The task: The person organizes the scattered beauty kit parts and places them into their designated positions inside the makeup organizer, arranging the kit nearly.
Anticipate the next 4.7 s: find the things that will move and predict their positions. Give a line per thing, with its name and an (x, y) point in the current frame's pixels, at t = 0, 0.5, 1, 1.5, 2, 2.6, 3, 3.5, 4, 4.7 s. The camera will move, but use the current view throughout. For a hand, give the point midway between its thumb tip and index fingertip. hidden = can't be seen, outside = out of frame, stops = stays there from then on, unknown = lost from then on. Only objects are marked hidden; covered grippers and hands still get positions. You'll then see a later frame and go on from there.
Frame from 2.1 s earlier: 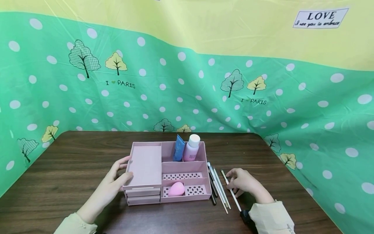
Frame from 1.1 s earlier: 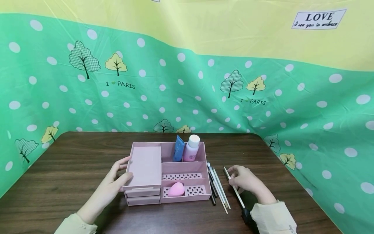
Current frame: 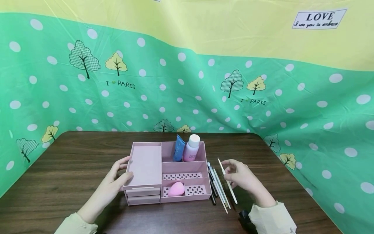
white makeup brush with dark tip: (227, 181) (225, 179) (222, 181) (221, 180) (218, 180) (208, 175) (198, 169) (182, 165) (166, 164) (154, 158)
right hand: (229, 172) (226, 169) (223, 171) (221, 172) (219, 170) (209, 165) (200, 159) (185, 153) (169, 151) (156, 148)

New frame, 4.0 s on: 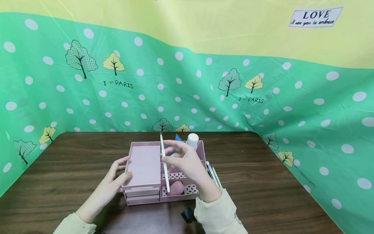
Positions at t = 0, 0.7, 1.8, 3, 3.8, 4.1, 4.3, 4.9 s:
white makeup brush with dark tip: (165, 163) (152, 158) (150, 161) (148, 165) stops
right hand: (168, 150) (155, 147) (152, 155) (161, 164) (180, 170) (185, 168) (187, 168) (197, 162)

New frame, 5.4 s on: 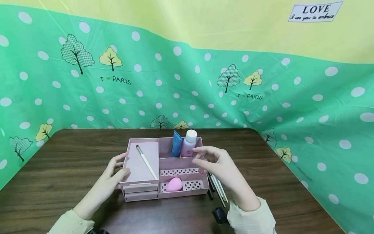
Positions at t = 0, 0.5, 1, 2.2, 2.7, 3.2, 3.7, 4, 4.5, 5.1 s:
right hand: (199, 158) (206, 154) (210, 151) (208, 152) (207, 153) (202, 156) (202, 156) (203, 155) (207, 153) (211, 151)

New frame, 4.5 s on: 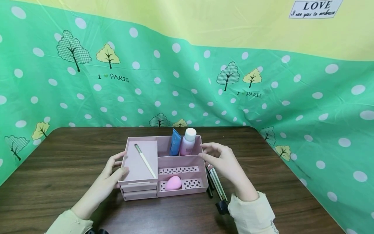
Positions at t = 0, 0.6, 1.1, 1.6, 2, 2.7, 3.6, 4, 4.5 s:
right hand: (206, 152) (210, 149) (211, 150) (211, 151) (211, 151) (208, 153) (198, 159) stops

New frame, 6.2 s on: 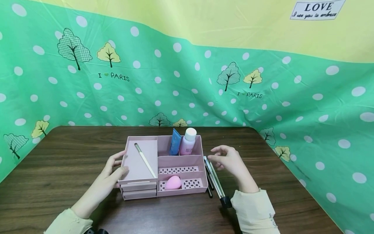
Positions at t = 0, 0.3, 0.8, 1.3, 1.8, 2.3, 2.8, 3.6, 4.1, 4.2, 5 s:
slim pale gray makeup brush: (217, 180) (217, 180) (217, 180) (217, 180) (217, 180) (217, 180) (216, 180) (219, 167) (215, 158) (213, 157) (199, 160)
right hand: (216, 155) (217, 158) (218, 165) (219, 169) (219, 171) (218, 171) (218, 172) (222, 157) (220, 146) (219, 145) (202, 148)

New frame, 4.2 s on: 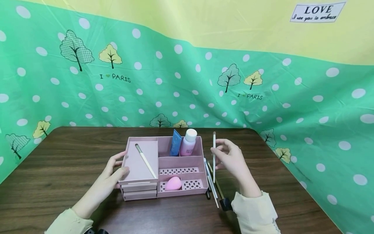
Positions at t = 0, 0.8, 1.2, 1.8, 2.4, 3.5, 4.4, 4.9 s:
slim pale gray makeup brush: (214, 157) (200, 160) (188, 159) (174, 157) (163, 154) (138, 155) (140, 159) (140, 160)
right hand: (219, 146) (203, 149) (190, 150) (175, 147) (162, 144) (136, 147) (139, 151) (139, 150)

